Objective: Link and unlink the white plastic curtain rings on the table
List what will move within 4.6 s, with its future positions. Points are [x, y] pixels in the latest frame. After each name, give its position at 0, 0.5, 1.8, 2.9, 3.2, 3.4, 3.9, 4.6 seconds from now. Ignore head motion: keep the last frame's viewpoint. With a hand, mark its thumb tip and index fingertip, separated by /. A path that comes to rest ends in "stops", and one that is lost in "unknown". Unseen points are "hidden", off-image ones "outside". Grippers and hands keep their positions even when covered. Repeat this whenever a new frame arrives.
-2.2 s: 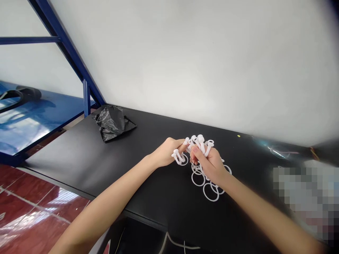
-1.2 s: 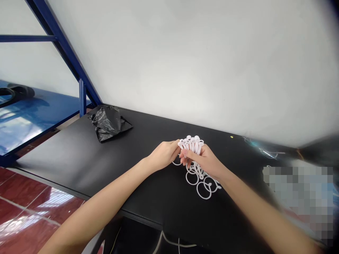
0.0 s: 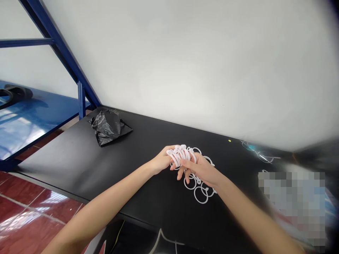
bunch of white curtain rings: [180, 155] [166, 141] [158, 143] stops
bunch of white curtain rings: hidden hidden hidden [182, 155] [183, 161] [182, 165] [182, 167] [206, 147]
pair of white curtain rings: hidden hidden [197, 154] [195, 155] [194, 157] [198, 156] [199, 154] [233, 151]
left hand: [185, 158]/[188, 158] [169, 145]/[168, 140] [177, 162]/[177, 158] [179, 151]/[185, 153] [181, 161]/[187, 164] [180, 162]/[182, 165] [175, 163]/[185, 163] [205, 139]/[213, 148]
right hand: [178, 159]/[173, 164] [195, 149]/[192, 146] [215, 160]/[209, 158] [195, 159]/[194, 155] [198, 157]/[196, 157] [201, 156]/[200, 155] [201, 153]/[200, 155] [232, 146]/[230, 145]

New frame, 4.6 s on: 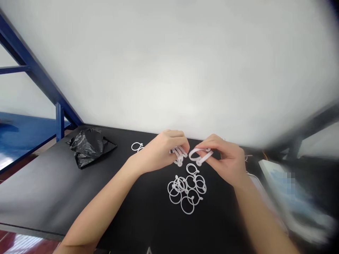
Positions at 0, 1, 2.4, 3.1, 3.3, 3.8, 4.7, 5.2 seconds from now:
bunch of white curtain rings: [180, 155] [181, 166] [181, 156] [183, 156] [179, 152] [180, 154] [181, 155] [182, 162]
pair of white curtain rings: [200, 155] [201, 166] [190, 152] hidden hidden hidden hidden hidden
left hand: [178, 148]/[185, 155] [193, 163]/[195, 155] [187, 153]/[189, 151] [184, 155]/[192, 152] [189, 146]/[193, 140] [191, 142]/[202, 143] [190, 161]/[199, 144] [186, 163]/[196, 158]
right hand: [200, 151]/[196, 151] [196, 159]/[195, 159] [194, 158]/[196, 151] [200, 152]/[200, 147] [197, 155]/[196, 147] [184, 164]/[181, 155] [186, 172]/[178, 153] [183, 159]/[187, 168]

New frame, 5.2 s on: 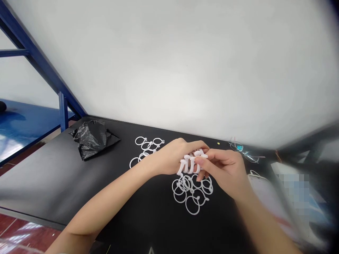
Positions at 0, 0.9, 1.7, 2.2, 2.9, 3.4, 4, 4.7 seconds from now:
bunch of white curtain rings: [191, 163] [181, 151] [185, 158] [187, 165] [186, 162] [188, 161] [184, 161] [189, 163]
white curtain ring: hidden hidden [206, 164] [214, 166] [211, 159] [203, 160] [203, 153] [214, 146]
left hand: [195, 164]/[207, 159] [189, 143]/[181, 152] [197, 153]/[200, 153] [201, 164]/[204, 149] [201, 161]/[205, 152] [194, 163]/[194, 160] [198, 159]/[196, 162] [197, 150]/[198, 150]
right hand: [193, 160]/[198, 171] [189, 175]/[187, 172] [203, 156]/[198, 156] [212, 157]/[204, 156] [214, 157]/[210, 153] [208, 159]/[206, 152] [208, 166]/[215, 150] [218, 149]/[221, 148]

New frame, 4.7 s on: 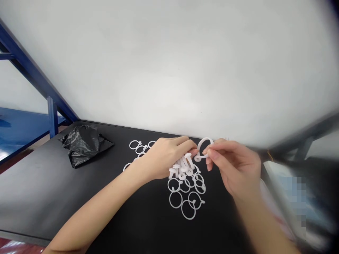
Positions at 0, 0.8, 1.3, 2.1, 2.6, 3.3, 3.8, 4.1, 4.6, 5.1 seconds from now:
bunch of white curtain rings: [182, 167] [182, 156] [187, 162] [182, 164] [185, 168] [186, 162] [186, 161] [185, 162] [191, 158] [201, 155]
white curtain ring: [205, 148] [193, 147] hidden hidden hidden hidden hidden hidden hidden hidden
left hand: [190, 153]/[191, 152] [195, 159]/[201, 150] [197, 170]/[209, 145] [184, 169]/[202, 151] [186, 166]/[199, 159] [183, 158]/[193, 152] [185, 155]/[193, 151] [183, 157]/[192, 155] [180, 156]/[195, 154] [184, 153]/[201, 147]
right hand: [209, 151]/[211, 150] [195, 175]/[195, 153] [181, 162]/[183, 177] [172, 175]/[172, 179] [187, 171]/[169, 181] [169, 169]/[176, 174] [173, 167]/[182, 180] [170, 168]/[176, 174] [182, 166]/[181, 179] [189, 154]/[186, 169]

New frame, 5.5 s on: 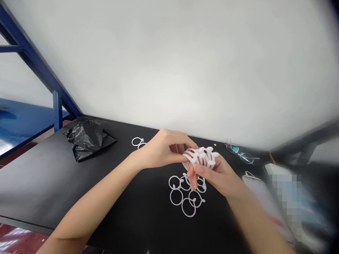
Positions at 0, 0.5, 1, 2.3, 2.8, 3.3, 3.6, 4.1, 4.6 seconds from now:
bunch of white curtain rings: [202, 157] [210, 152] [203, 158] [193, 150] [203, 151] [192, 159] [192, 164] [191, 166] [198, 163]
left hand: [191, 158]/[198, 153] [194, 159]/[206, 145] [213, 170]/[225, 151] [207, 147]/[212, 148] [197, 172]/[222, 144] [191, 155]/[196, 159] [192, 163]/[195, 167] [198, 168]/[192, 171] [188, 158]/[195, 149]
right hand: [193, 166]/[187, 177] [200, 155]/[196, 168] [182, 167]/[184, 170] [189, 160]/[183, 172] [200, 158]/[195, 175] [197, 156]/[182, 181] [192, 164]/[183, 198] [192, 176]/[183, 200] [186, 171]/[182, 181]

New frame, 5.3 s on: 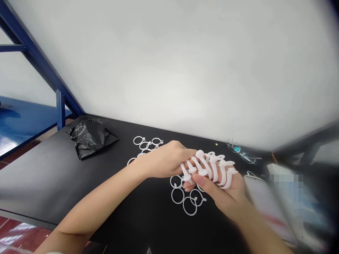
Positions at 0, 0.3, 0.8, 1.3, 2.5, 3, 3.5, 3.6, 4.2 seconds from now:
bunch of white curtain rings: [208, 169] [205, 161] [206, 156] [210, 155] [207, 154] [208, 156] [215, 158] [218, 161] [215, 156]
left hand: [194, 163]/[184, 168] [188, 153]/[187, 159] [184, 149]/[191, 150] [193, 148]/[180, 155] [192, 145]/[180, 154] [183, 150]/[197, 147] [190, 153]/[181, 160] [192, 154]/[184, 161] [192, 155]/[184, 162]
right hand: [192, 174]/[186, 187] [196, 166]/[186, 179] [200, 160]/[198, 173] [205, 158]/[201, 176] [202, 160]/[197, 175] [187, 164]/[190, 170] [197, 163]/[189, 172] [198, 166]/[190, 174] [198, 160]/[193, 172]

